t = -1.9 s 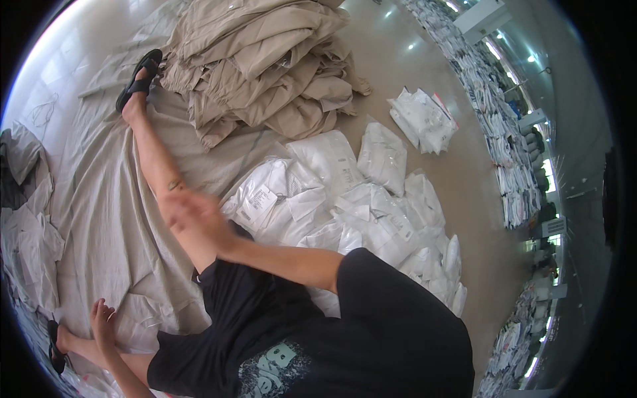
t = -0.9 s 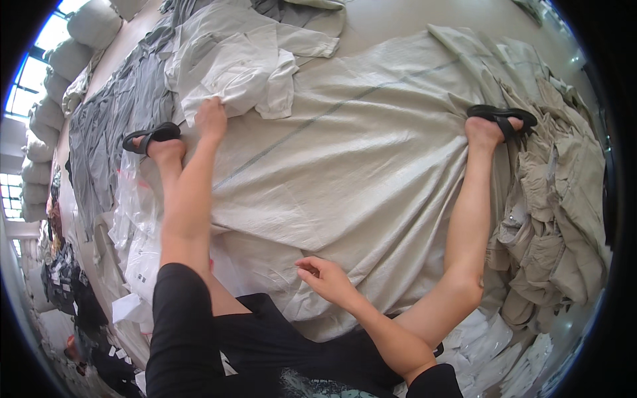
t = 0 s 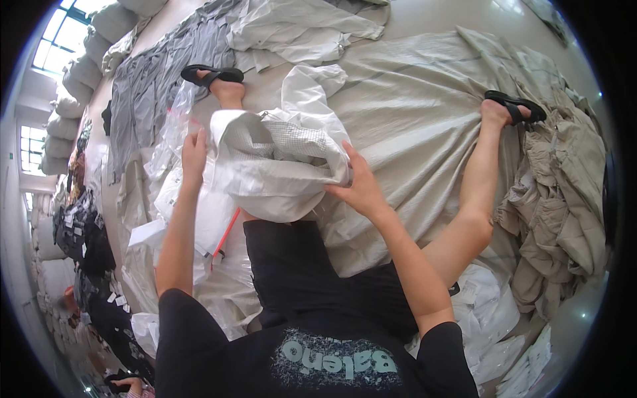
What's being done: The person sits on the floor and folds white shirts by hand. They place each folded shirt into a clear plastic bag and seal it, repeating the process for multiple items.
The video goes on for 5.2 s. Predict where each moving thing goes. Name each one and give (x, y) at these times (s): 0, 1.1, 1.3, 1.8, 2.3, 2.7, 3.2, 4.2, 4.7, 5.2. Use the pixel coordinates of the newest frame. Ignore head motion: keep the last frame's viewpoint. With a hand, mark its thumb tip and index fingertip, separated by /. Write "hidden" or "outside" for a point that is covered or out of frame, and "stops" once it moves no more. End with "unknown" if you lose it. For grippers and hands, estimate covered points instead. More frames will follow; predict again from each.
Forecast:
white collared zip-up shirt: (279, 154) (279, 154) (275, 168) (240, 126) (252, 20) (288, 196) (303, 192) (305, 202) stops
left hand: (201, 130)/(205, 137) (279, 234)/(274, 202) (258, 222)/(239, 212) (134, 120)/(131, 102) unknown
right hand: (327, 187)/(345, 141) (277, 222)/(278, 212) (352, 174)/(346, 148) (329, 64)/(320, 53) outside (392, 242)/(387, 235) (292, 184)/(288, 177) (292, 180)/(296, 179) (295, 177)/(303, 180) (298, 180)/(303, 179)

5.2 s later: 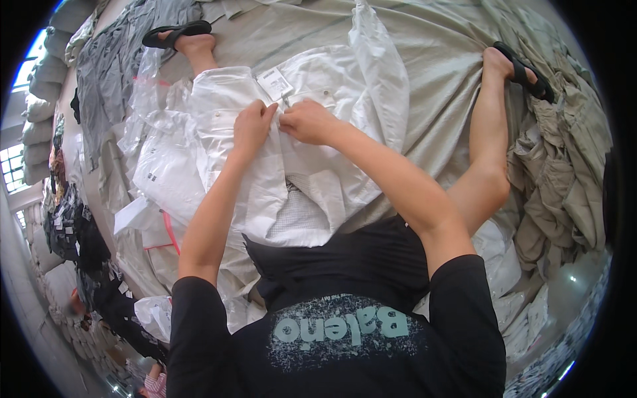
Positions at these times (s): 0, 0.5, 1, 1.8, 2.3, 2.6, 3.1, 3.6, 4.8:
white collared zip-up shirt: (294, 149) (291, 149) (284, 159) (291, 156) (304, 151) (299, 152) (297, 131) (291, 131) (252, 125)
left hand: (278, 107)/(265, 117) (297, 176)/(289, 175) (271, 160)/(254, 162) (278, 184)/(271, 188) (296, 68)/(285, 80) (278, 54)/(270, 61) (244, 36)/(237, 45) (296, 237)/(294, 219) (81, 126)/(79, 120)
right hand: (283, 128)/(289, 126) (290, 135)/(292, 135) (274, 149)/(277, 146) (293, 118)/(298, 116) (293, 85)/(298, 83) (290, 115)/(293, 116) (299, 199)/(301, 194) (315, 160)/(307, 149) (493, 33)/(491, 21)

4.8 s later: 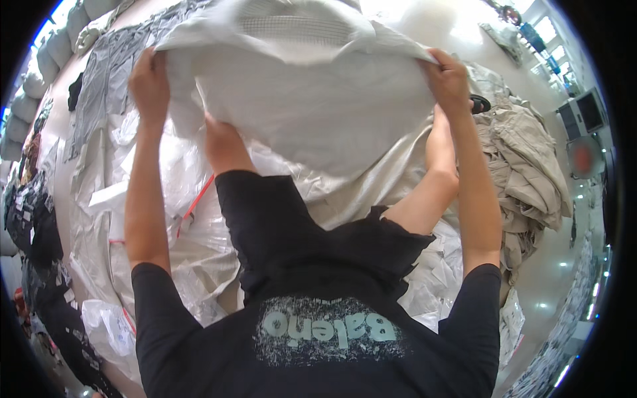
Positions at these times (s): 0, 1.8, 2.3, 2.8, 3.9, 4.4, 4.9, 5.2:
white collared zip-up shirt: (299, 90) (313, 99) (330, 94) (333, 112) (336, 110) (317, 110) (320, 111) (311, 116)
left hand: (159, 52)/(157, 48) (250, 51)/(255, 58) (342, 98)/(342, 89) (293, 81)/(288, 65) (322, 119)/(320, 100) (308, 90)/(301, 87) (304, 71)/(302, 77) (291, 79)/(286, 85)
right hand: (418, 59)/(419, 55) (271, 103)/(278, 90) (392, 119)/(378, 125) (391, 100)/(406, 101) (387, 125)/(394, 119) (306, 150)/(306, 133) (383, 139)/(383, 119) (328, 170)/(326, 147)

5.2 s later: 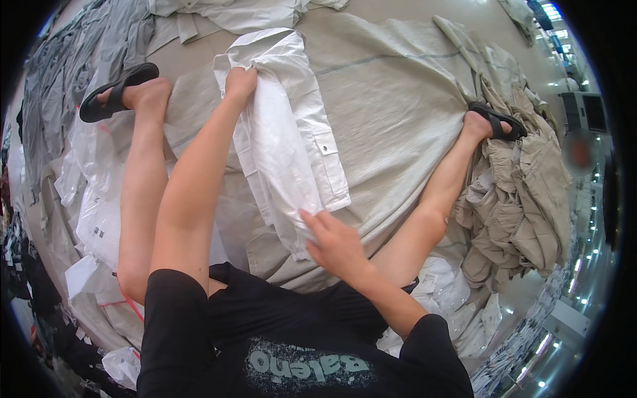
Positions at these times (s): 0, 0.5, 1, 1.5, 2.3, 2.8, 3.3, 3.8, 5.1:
white collared zip-up shirt: (287, 139) (288, 149) (290, 146) (279, 136) (283, 124) (313, 210) (305, 204) (308, 200) (286, 172)
left hand: (256, 69)/(251, 74) (281, 88)/(266, 81) (273, 100)/(268, 90) (313, 176)/(311, 144) (305, 181)/(307, 156) (264, 212)/(267, 198) (260, 167)/(254, 170) (269, 176)/(254, 183) (264, 161)/(240, 155)
right hand: (313, 239)/(311, 209) (310, 216)/(323, 204) (309, 221)/(330, 195) (294, 95)/(291, 72) (304, 51)/(299, 54) (378, 227)/(358, 231) (297, 170)/(302, 139) (336, 174)/(349, 157) (316, 140)/(321, 131)

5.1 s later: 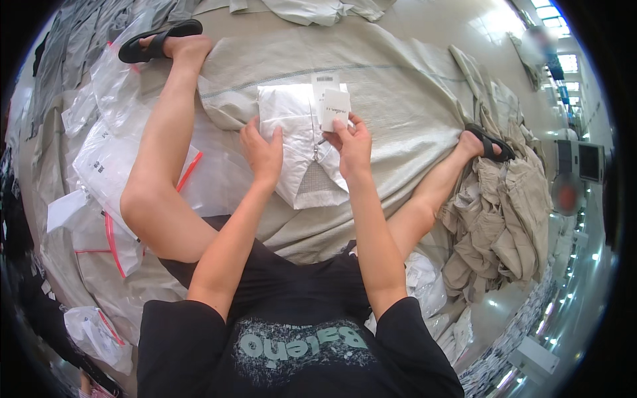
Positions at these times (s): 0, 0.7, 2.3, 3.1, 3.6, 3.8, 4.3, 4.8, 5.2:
white collared zip-up shirt: (303, 142) (306, 135) (310, 138) (313, 120) (373, 133) (362, 155) (230, 290) (245, 291) (270, 251)
clear plastic bag with red zip strip: (111, 164) (111, 164) (111, 164) (111, 164) (138, 168) (134, 153) (203, 167) (204, 191) (215, 157)
left hand: (284, 129)/(261, 120) (303, 131)/(307, 140) (289, 140)/(278, 144) (328, 189)/(322, 170) (172, 198)/(169, 198) (160, 190)/(158, 190) (209, 231)/(210, 229) (169, 218)/(175, 212) (210, 237)/(215, 222)
right hand: (337, 118)/(341, 113) (320, 140)/(315, 133) (318, 147)/(330, 133) (313, 138)/(322, 130) (381, 140)/(374, 129) (374, 172)/(367, 145) (287, 291)/(239, 255) (303, 298)/(262, 273) (319, 267)/(294, 225)

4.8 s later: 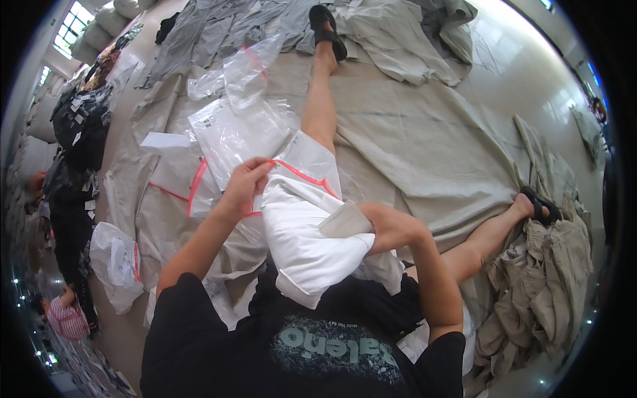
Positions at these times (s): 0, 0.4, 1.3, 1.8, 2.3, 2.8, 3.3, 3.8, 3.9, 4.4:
white collared zip-up shirt: (311, 234) (345, 204) (392, 199) (391, 196) (393, 196) (390, 189) (389, 186) (406, 177) (411, 180) (412, 179)
clear plastic bag with red zip strip: (302, 169) (328, 135) (386, 131) (389, 139) (394, 142) (408, 145) (415, 141) (426, 155) (425, 160) (418, 164)
left hand: (272, 166)/(278, 166) (307, 174)/(315, 166) (356, 175)/(360, 168) (365, 168)/(368, 165) (383, 176)/(385, 173) (381, 183)/(383, 181) (367, 168)/(369, 161) (371, 190)/(370, 187) (369, 205)/(369, 201) (373, 225)/(377, 215)
right hand: (356, 259)/(331, 224) (378, 233)/(369, 190) (402, 211)/(411, 197) (392, 207)/(400, 198) (391, 200)/(401, 196) (387, 190)/(392, 195) (401, 185)/(396, 182) (419, 177)/(421, 173) stops

